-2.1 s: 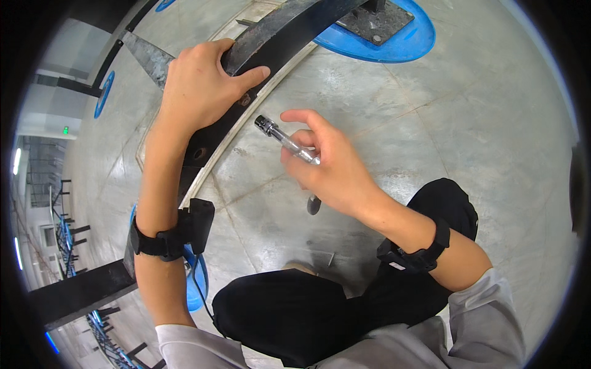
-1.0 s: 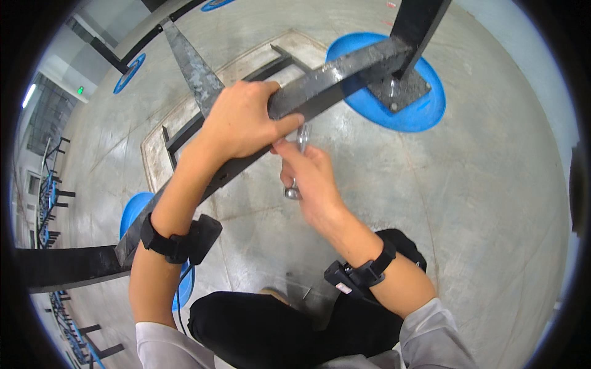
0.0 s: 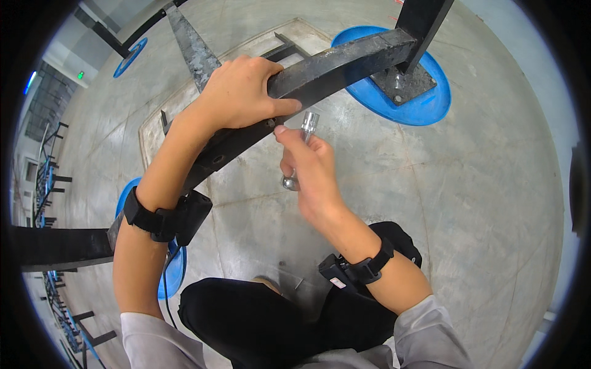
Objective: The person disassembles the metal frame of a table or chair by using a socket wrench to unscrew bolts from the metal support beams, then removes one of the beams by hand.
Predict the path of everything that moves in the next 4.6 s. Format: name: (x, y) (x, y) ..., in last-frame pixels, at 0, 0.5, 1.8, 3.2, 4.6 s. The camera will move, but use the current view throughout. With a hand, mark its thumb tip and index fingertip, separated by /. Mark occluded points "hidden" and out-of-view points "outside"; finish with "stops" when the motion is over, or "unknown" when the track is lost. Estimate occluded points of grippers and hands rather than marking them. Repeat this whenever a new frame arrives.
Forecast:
ratchet socket wrench with black handle: (293, 175) (340, 246) (277, 166) (270, 191) (370, 191)
silver combination wrench: hidden hidden (200, 128) (275, 285) (321, 246)
small rusty hex nut: (278, 129) hidden hidden hidden (294, 259)
left hand: (294, 103)/(275, 84) (307, 93)/(289, 73) (282, 75)/(273, 76) (262, 292)/(255, 293) (231, 152)/(207, 112)
right hand: (282, 130)/(287, 145) (303, 242)/(313, 242) (253, 130)/(279, 127) (247, 115)/(270, 117) (365, 184)/(374, 182)

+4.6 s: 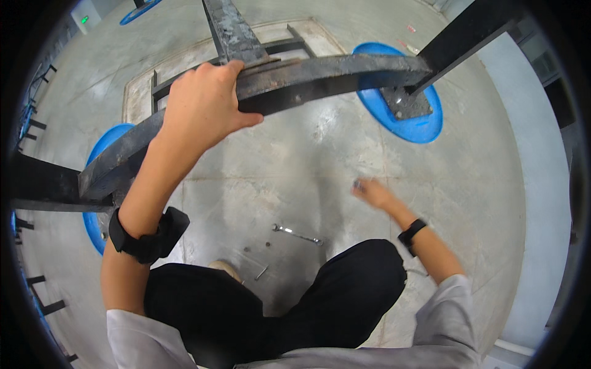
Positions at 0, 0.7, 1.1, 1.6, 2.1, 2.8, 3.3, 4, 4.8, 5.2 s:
ratchet socket wrench with black handle: (360, 187) (365, 222) stops
curved black metal beam with two legs and blue seats: (254, 90) (254, 90) (254, 90) (263, 93) (261, 93) (269, 95) (268, 97) (261, 115) (262, 195) (256, 188)
steel bolt: (301, 99) (301, 99) (309, 94) (323, 85) (345, 71) (339, 240) stops
left hand: (252, 112)/(239, 65) (256, 118)/(240, 72) (259, 118)/(241, 82) (259, 123)/(242, 78) (252, 113)/(240, 66) (247, 124)/(232, 78) (253, 129)/(236, 79) (188, 162)/(171, 134) (224, 221)/(218, 205) (219, 210)/(216, 198)
right hand: (354, 181)/(362, 180) (313, 101)/(302, 43) (311, 99)/(285, 55) (287, 65)/(286, 69) (360, 52)/(355, 37) (359, 205)/(359, 203) (334, 102)/(332, 74) (334, 124)/(335, 95) (298, 193)/(294, 176) (296, 182)/(293, 167)

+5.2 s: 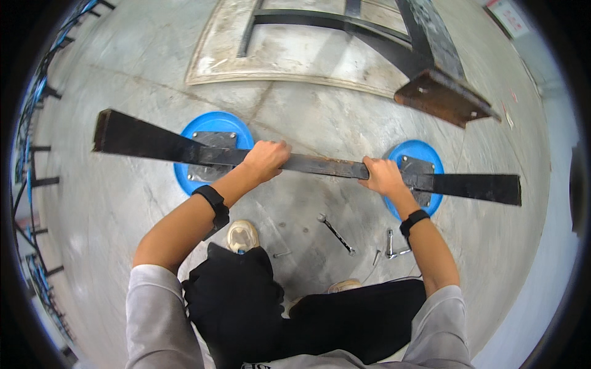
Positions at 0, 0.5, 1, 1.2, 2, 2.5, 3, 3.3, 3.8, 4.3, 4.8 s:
ratchet socket wrench with black handle: (392, 253) (392, 253) (392, 253) (392, 253) (392, 253) (392, 253) (392, 253) (391, 260) (352, 249) (354, 227) (353, 232)
curved black metal beam with two legs and blue seats: (319, 165) (294, 149) (294, 142) (285, 150) (313, 150) (323, 151) stops
left hand: (276, 171)/(279, 156) (161, 292)/(153, 281) (201, 322)/(189, 310) (189, 336)/(178, 326) (116, 226)/(89, 201) (140, 116)/(135, 106) (324, 259)/(327, 251) (335, 244)/(338, 240) (285, 261)/(284, 253) (218, 257)/(215, 246) (232, 271)/(231, 265)
right hand: (364, 184)/(369, 168) (365, 181)/(361, 161) (356, 178)/(355, 154) (349, 185)/(347, 157) (373, 193)/(383, 163) (409, 309)/(412, 295) (401, 267)/(402, 252) (395, 265)/(395, 257) (346, 254)/(352, 248) (352, 249)/(355, 244) (351, 250)/(355, 244)

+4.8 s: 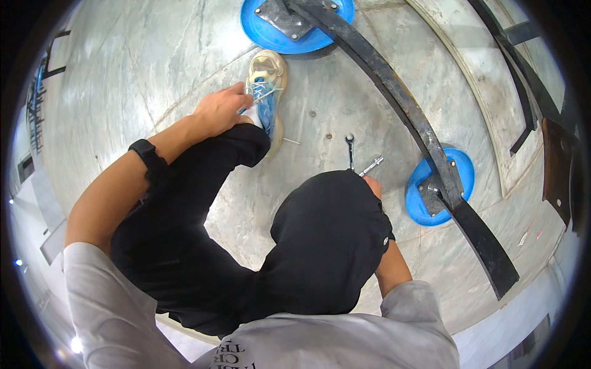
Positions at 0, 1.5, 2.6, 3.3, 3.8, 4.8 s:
ratchet socket wrench with black handle: (366, 172) (359, 179) (359, 178) (356, 179) (357, 176) outside
silver combination wrench: (351, 158) (353, 159) (357, 161) (358, 159) (363, 157) outside
left hand: (241, 116)/(244, 110) (242, 114)/(237, 109) (240, 122)/(231, 113) (236, 118)/(227, 114) (242, 129)/(252, 116) (222, 252)/(220, 245)
right hand: (351, 185)/(358, 183) (352, 183)/(358, 183) (349, 183)/(355, 184) (348, 184)/(354, 183) (351, 183)/(355, 182) (378, 366)/(377, 366)

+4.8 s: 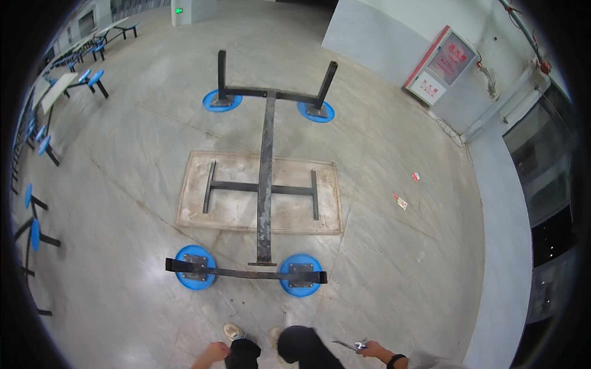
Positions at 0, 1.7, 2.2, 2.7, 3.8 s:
ratchet socket wrench with black handle: (361, 346) (411, 112) (338, 31) (302, 39) (280, 47)
silver combination wrench: (345, 345) (376, 83) (332, 71) (318, 81) (301, 116)
left hand: (229, 351)/(228, 352) (378, 79)/(371, 77) (335, 72)/(332, 72) (311, 78)/(305, 81) (292, 112)/(287, 113)
right hand: (355, 351)/(362, 353) (410, 107)/(413, 109) (339, 32)/(333, 33) (306, 39)/(303, 43) (284, 47)/(281, 52)

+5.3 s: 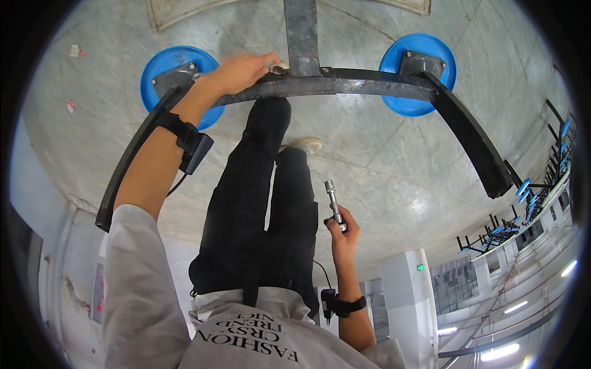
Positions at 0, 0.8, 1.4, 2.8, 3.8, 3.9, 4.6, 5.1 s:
ratchet socket wrench with black handle: (341, 223) (335, 211) (328, 198) (314, 117) (296, 107) (296, 103) (302, 104) (305, 103)
silver combination wrench: (238, 72) (237, 76) (236, 81) (205, 76) (201, 67) (197, 67) (213, 57) (217, 56)
left hand: (264, 67)/(272, 61) (266, 69)/(273, 67) (273, 71)/(279, 69) (268, 75)/(284, 53) (272, 71)/(281, 44) (270, 70)/(280, 43) (275, 72)/(284, 44) (276, 73)/(286, 45)
right hand: (330, 221)/(331, 207) (326, 209)/(327, 198) (319, 199)/(320, 187) (299, 112)/(301, 102) (292, 100)/(297, 92) (291, 99)/(295, 89) (290, 98)/(288, 91) (295, 96)/(292, 92)

